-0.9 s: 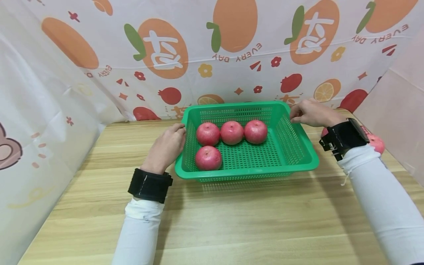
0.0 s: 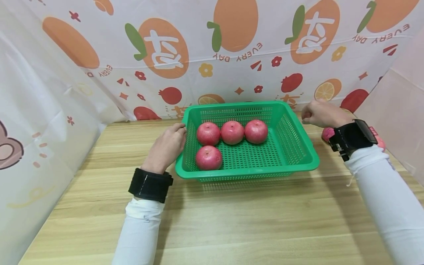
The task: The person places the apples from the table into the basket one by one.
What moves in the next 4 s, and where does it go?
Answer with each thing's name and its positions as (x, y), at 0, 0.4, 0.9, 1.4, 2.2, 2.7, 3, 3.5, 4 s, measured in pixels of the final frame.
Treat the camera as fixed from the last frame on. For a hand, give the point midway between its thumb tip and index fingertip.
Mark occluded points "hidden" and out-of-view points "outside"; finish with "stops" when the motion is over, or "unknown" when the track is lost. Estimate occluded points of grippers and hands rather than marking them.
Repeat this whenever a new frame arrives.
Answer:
right hand: (293, 122) (298, 121) (306, 122) (310, 120) (318, 120) (321, 122) (323, 125) (321, 129) (311, 138)

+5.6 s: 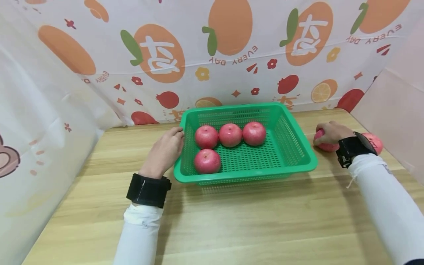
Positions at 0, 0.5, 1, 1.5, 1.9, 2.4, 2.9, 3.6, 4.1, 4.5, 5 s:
mottled magenta apple: hidden (323, 128) (321, 123) (319, 116) (317, 114) (314, 111) (309, 111) (303, 109) (297, 109) (293, 111) (287, 115)

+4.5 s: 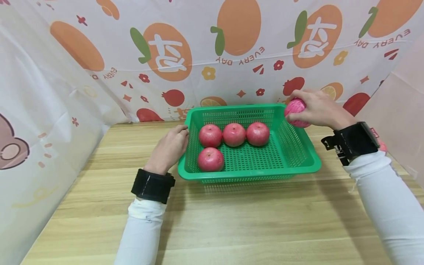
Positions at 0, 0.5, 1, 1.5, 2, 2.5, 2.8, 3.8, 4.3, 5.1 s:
mottled magenta apple: (298, 113) (292, 117) (287, 118) (281, 119) (273, 122) (267, 125) (265, 127) (256, 131) (251, 134) (246, 143)
right hand: (278, 109) (272, 112) (267, 114) (260, 116) (254, 121) (248, 124) (245, 126) (235, 130) (230, 135) (225, 144)

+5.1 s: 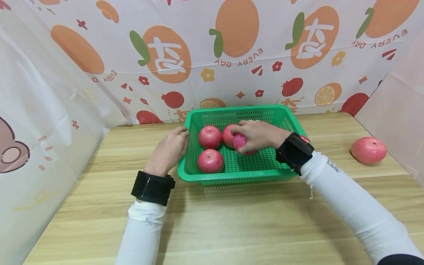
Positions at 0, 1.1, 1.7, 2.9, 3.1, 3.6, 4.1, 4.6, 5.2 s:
mottled magenta apple: (246, 144) (242, 149) (241, 152) (238, 158) stops
right hand: (224, 145) (220, 152) (218, 154) (224, 158) (224, 159) (222, 159) (223, 159) (221, 158) (231, 133)

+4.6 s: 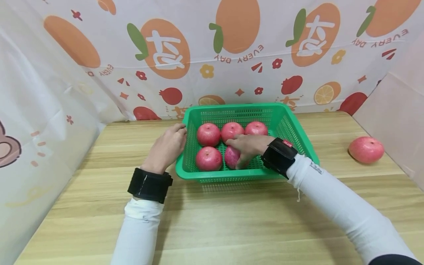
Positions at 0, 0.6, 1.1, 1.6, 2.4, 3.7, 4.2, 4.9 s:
right hand: (220, 156) (230, 131) (240, 124) (253, 117) (269, 111) (292, 113) (302, 115) (310, 119)

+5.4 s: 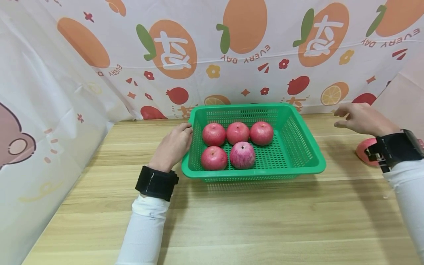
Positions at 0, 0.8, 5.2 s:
red apple: (371, 152) (371, 152) (367, 144)
right hand: (325, 121) (337, 125) (349, 139)

